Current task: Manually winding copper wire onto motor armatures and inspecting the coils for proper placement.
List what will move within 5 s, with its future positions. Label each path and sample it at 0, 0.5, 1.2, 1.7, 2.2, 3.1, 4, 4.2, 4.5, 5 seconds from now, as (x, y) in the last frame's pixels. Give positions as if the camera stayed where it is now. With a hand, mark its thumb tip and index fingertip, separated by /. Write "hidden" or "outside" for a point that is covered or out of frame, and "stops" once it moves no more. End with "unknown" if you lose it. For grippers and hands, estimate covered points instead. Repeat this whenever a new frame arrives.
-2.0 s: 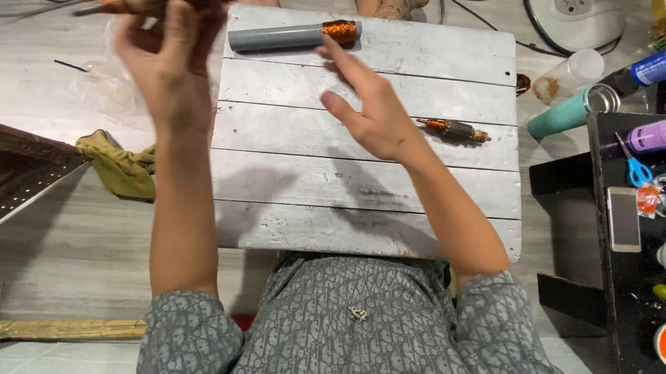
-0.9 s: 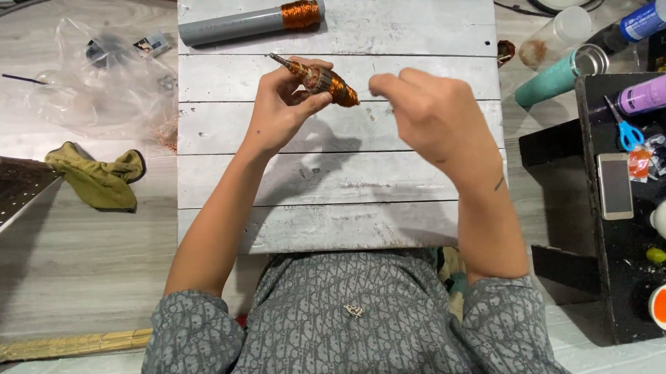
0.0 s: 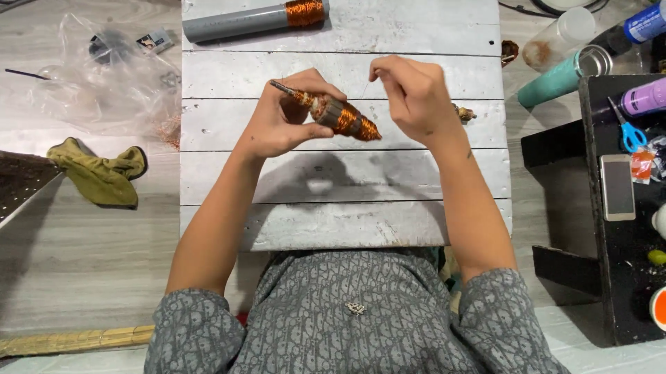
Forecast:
large copper-wound motor armature: (333, 113) (327, 100) (243, 25) (234, 26) (241, 28) (256, 38) (253, 36) (260, 39) (259, 39) (305, 79)
left hand: (336, 128)/(340, 96) (334, 115)/(336, 87) (240, 44)/(234, 35) (230, 37)/(228, 36) (238, 39)/(234, 22) (266, 50)/(247, 31) (250, 42)/(241, 58) (258, 44)/(249, 53) (260, 43)/(247, 51) (312, 94)/(315, 69)
right hand: (383, 75)/(370, 81) (365, 94)/(353, 94) (321, 120)/(314, 128) (325, 114)/(318, 119) (404, 60)/(398, 55) (384, 37)/outside (295, 103)/(291, 100) (299, 110)/(292, 113) (306, 110)/(291, 111) (343, 55)/(330, 63)

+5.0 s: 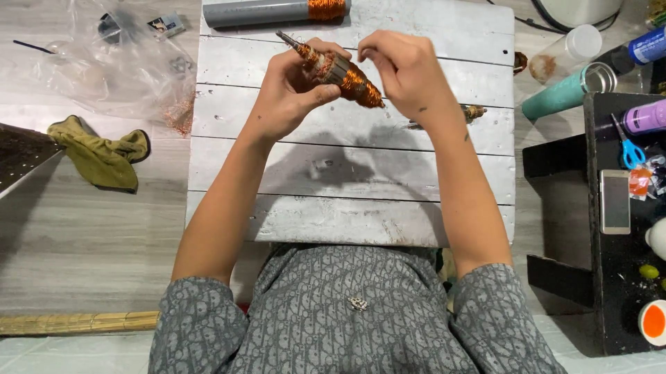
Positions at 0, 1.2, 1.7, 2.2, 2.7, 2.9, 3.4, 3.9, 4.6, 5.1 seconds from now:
large copper-wound motor armature: (335, 71) (331, 64) (334, 67) (333, 62) (342, 81) (333, 68) (326, 58) (343, 83) (336, 62) (338, 83)
left hand: (342, 86)/(345, 61) (337, 78)/(337, 52) (341, 82)/(340, 58) (333, 78)/(338, 50) (343, 94)/(350, 69) (344, 81)/(341, 60) (321, 65)/(324, 50) (343, 93)/(349, 74) (328, 70)/(338, 52) (342, 96)/(346, 78)
right hand: (372, 50)/(358, 58) (374, 86)/(360, 92) (361, 112)/(353, 118) (341, 124)/(328, 134) (355, 123)/(353, 130) (348, 128)/(341, 129) (336, 117)/(323, 123) (358, 78)/(353, 93) (350, 98)/(354, 112) (365, 90)/(358, 89)

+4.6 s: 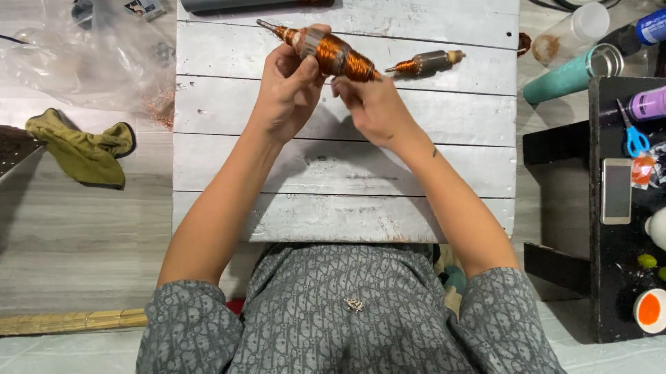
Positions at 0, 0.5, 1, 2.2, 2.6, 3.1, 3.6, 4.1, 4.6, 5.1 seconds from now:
large copper-wound motor armature: (326, 52) (329, 75) (325, 69) outside outside outside (176, 1) (248, 13) (304, 65) (358, 86)
small motor armature with copper tip: (428, 64) (428, 64) (428, 64) (409, 40) (453, 63) (459, 63) (472, 56) stops
left hand: (317, 62)/(328, 40) (334, 89)/(337, 70) (325, 82)/(335, 56) (206, 2)/outside outside unknown
right hand: (343, 91)/(348, 105) (359, 82)/(351, 81) (339, 89)/(324, 86) (411, 52)/(405, 31) (452, 70)/(445, 52) (460, 70)/(454, 54) (456, 60)/(449, 19) (265, 57)/(254, 59) (358, 114)/(344, 117) (339, 148)/(334, 144)

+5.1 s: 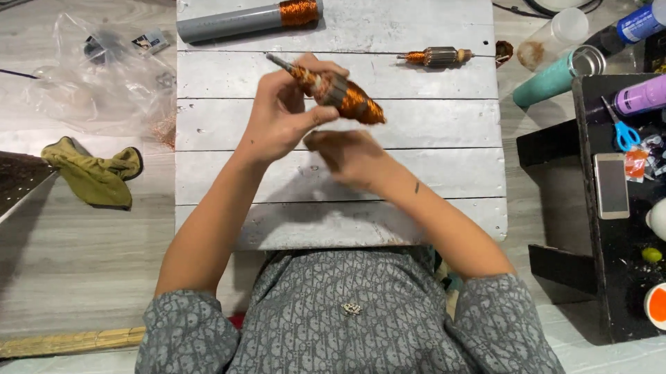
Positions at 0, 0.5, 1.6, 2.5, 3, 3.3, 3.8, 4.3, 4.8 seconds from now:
large copper-wound motor armature: (333, 91) (315, 89) (313, 77) (319, 84) (314, 72) (321, 84) (333, 103) (311, 82) (224, 36)
small motor armature with copper tip: (438, 57) (438, 57) (438, 57) (438, 57) (438, 57) (438, 57) (438, 57) (362, 41) (374, 49)
left hand: (342, 112)/(343, 84) (314, 103)/(322, 78) (310, 85)/(311, 72) (325, 93)/(326, 79) (319, 82)/(318, 69) (328, 98)/(327, 89) (336, 116)/(340, 92) (311, 92)/(315, 76) (216, 50)/(222, 34)
right hand: (327, 153)/(321, 149) (320, 152)/(314, 146) (332, 125)/(335, 129) (350, 83)/(343, 87) (330, 119)/(335, 120) (345, 98)/(337, 103) (357, 105)/(339, 91) (372, 63)/(349, 27) (388, 57)/(383, 43)

